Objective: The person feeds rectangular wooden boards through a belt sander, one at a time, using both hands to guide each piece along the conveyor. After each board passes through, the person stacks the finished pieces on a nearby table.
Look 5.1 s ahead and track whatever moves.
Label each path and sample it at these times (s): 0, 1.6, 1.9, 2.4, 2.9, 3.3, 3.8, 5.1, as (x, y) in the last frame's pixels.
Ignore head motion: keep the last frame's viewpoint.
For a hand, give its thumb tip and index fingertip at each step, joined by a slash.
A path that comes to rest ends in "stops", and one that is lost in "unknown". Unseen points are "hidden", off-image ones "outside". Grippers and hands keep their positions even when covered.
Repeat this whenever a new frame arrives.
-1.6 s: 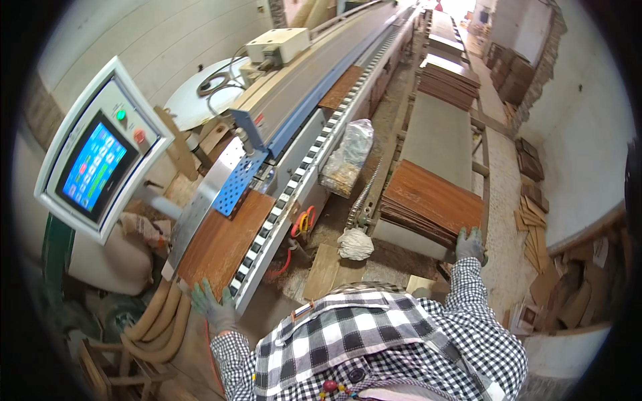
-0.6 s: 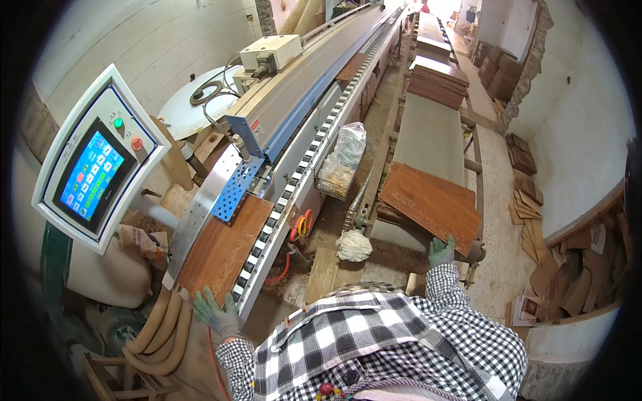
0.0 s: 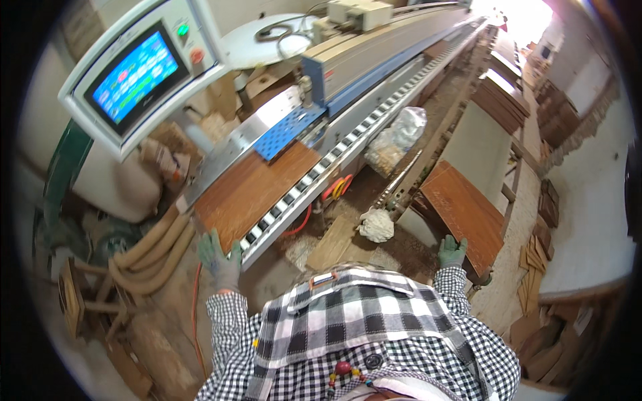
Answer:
brown wooden board: (255, 190) (314, 136) stops
brown wooden board: (463, 214) (459, 208) (404, 189) (272, 210) (243, 195) stops
brown wooden board: hidden hidden (415, 234) (415, 234) (415, 234) (454, 205) (454, 208) (455, 218)
left hand: (235, 246)/(213, 230) (274, 222)/(254, 203) (281, 244)/(256, 220) (266, 261)/(246, 239) (246, 235)/(225, 218) (244, 235)/(223, 218) (244, 236)/(223, 219) (238, 246)/(215, 230)
right hand: (466, 239)/(455, 237) (466, 239)/(464, 235) (423, 234)/(425, 221) (318, 211)/(310, 212) (425, 210)/(418, 207) (479, 241)/(493, 243) (474, 249)/(481, 252) (475, 244)/(460, 244)

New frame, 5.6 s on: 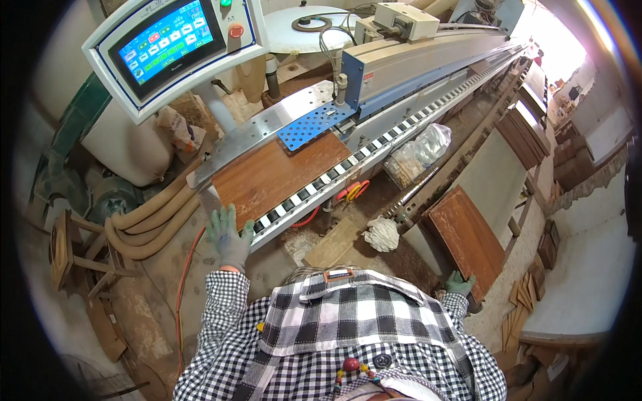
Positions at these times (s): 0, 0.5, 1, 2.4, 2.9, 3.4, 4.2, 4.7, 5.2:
brown wooden board: (281, 173) (309, 157) (433, 94) (433, 94) (433, 94) (433, 94) (433, 94) hidden hidden
brown wooden board: (466, 241) (466, 241) (466, 238) (265, 185) (270, 185) (275, 186) (269, 187) (267, 185) (296, 167)
brown wooden board: hidden hidden hidden (470, 233) (467, 226) (467, 234) (464, 241) stops
left hand: (251, 223)/(230, 205) (286, 197)/(265, 180) (281, 207)/(267, 186) (250, 223)/(230, 202) unknown
right hand: (476, 274)/(463, 272) (477, 276)/(465, 271) (476, 274)/(473, 269) (461, 251)/(460, 248) (477, 270)/(488, 273) (472, 283)/(468, 287) (471, 272)/(461, 266) (471, 273)/(459, 269) (474, 279)/(464, 272)

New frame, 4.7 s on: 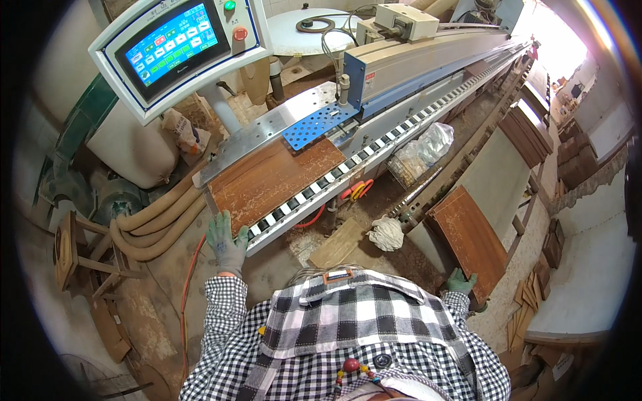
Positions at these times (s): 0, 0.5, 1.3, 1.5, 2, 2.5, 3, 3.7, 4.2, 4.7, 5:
brown wooden board: (275, 180) (303, 162) (360, 131) (360, 131) (360, 131) (360, 131) (360, 131) (360, 131) (360, 131) (360, 131) hidden
brown wooden board: (470, 245) (470, 244) (457, 223) (407, 201) (288, 200) (271, 180) (278, 178) (280, 177) (279, 178) (275, 180) (282, 175)
brown wooden board: hidden hidden hidden (462, 251) (462, 251) (462, 251) (470, 229) (471, 235) (469, 244) stops
left hand: (246, 229)/(226, 211) (274, 207)/(252, 192) (284, 218)/(267, 196) (295, 238)/(275, 207) (272, 253)/(253, 227) (259, 223)/(240, 200) (258, 222)/(237, 200) (257, 223)/(236, 200) (258, 223)/(236, 200) (251, 227)/(230, 207) (252, 225)/(233, 206)
right hand: (476, 273)/(465, 269) (479, 278)/(469, 272) (473, 264)/(469, 258) (442, 240)/(443, 230) (345, 197)/(335, 198) (442, 228)/(432, 228) (490, 276)/(490, 285) (481, 284)/(474, 281) (482, 289)/(474, 286) (475, 273)/(463, 270) (477, 277)/(462, 276)

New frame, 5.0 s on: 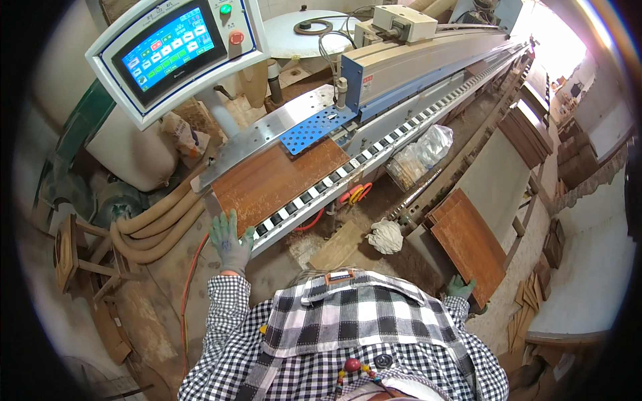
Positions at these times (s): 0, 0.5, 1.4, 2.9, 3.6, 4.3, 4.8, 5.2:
brown wooden board: (280, 181) (311, 161) (457, 88) (457, 88) (457, 88) (457, 88) hidden hidden
brown wooden board: (467, 249) (468, 248) (415, 211) (280, 185) (277, 188) (265, 195) (274, 186) (310, 164)
brown wooden board: hidden hidden (486, 257) (471, 235) (465, 241) (467, 247) stops
left hand: (251, 229)/(233, 210) (285, 204)/(264, 186) (296, 238)/(276, 208) (255, 226)/(232, 207) (255, 226)/(233, 208) (251, 230)/(228, 212) (247, 231)/(229, 214) (272, 212)/(254, 194)
right hand: (477, 279)/(462, 278) (478, 283)/(469, 278) (438, 248)/(444, 237) (485, 279)/(486, 289) (479, 292)/(472, 289) (472, 274)/(463, 271) (474, 278)/(461, 278) (476, 285)/(467, 280)

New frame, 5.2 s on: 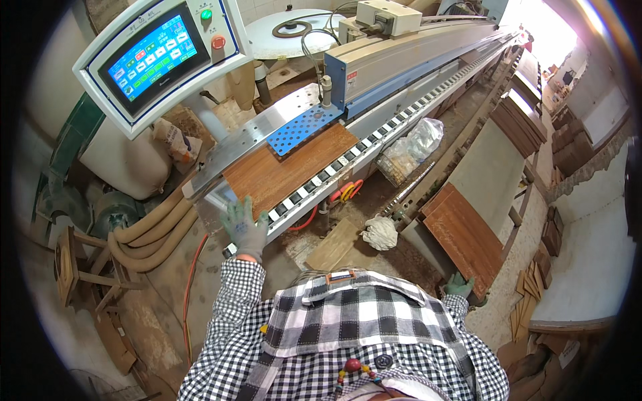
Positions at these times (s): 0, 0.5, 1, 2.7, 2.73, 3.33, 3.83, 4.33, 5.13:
brown wooden board: (290, 166) (327, 147) (458, 76) (458, 76) (458, 76) (458, 76) (458, 76) (458, 76) hidden
brown wooden board: (464, 241) (462, 235) (417, 199) (264, 189) (265, 188) (261, 188) (260, 188) (260, 186) (307, 154)
brown wooden board: hidden hidden (485, 250) (460, 225) (461, 225) (461, 232) (460, 237) stops
left hand: (264, 214)/(246, 197) (289, 195)/(274, 176) (289, 236)/(272, 208) (249, 226)/(229, 209) (249, 226)/(229, 209) (251, 225)/(230, 208) (251, 226)/(229, 209) (244, 233)/(223, 216) (286, 196)/(266, 179)
right hand: (474, 277)/(465, 272) (479, 271)/(471, 266) (438, 251)/(446, 237) (479, 269)/(485, 279) (478, 270)/(485, 280) (474, 283)/(467, 279) (463, 263)/(454, 258) (466, 265)/(457, 262) (472, 271)/(463, 267)

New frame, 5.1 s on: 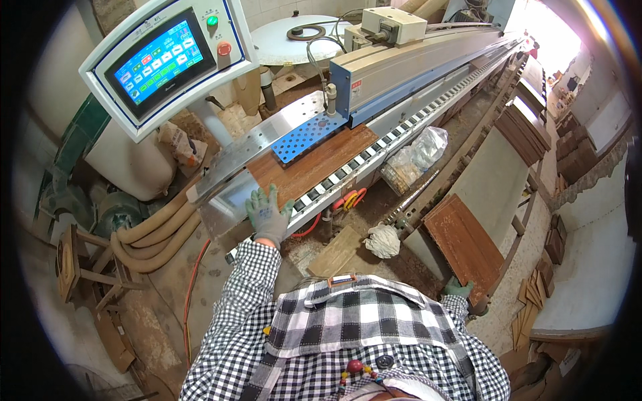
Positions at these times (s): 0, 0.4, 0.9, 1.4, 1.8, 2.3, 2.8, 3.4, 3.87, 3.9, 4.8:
brown wooden board: (312, 162) (473, 75) (473, 75) (473, 75) (473, 75) (473, 75) (473, 75) (473, 75) (473, 75) (473, 75) hidden
brown wooden board: (464, 247) (464, 240) (365, 206) (277, 203) (267, 191) (268, 189) (267, 190) (268, 191) (269, 192) (270, 192) (278, 186)
brown wooden board: hidden hidden (466, 242) (466, 242) (466, 242) (466, 239) (464, 237) (464, 247) (461, 254) stops
left hand: (291, 202)/(271, 185) (283, 208)/(270, 189) (299, 258)/(283, 225) (255, 251)/(237, 231) (253, 234)/(232, 217) stops
right hand: (474, 280)/(465, 276) (476, 277)/(472, 273) (398, 246)/(402, 228) (347, 210)/(336, 211) (454, 254)/(449, 252) (479, 284)/(478, 291) (475, 287)/(470, 285) (471, 288)/(465, 284) (470, 281)/(461, 275) stops

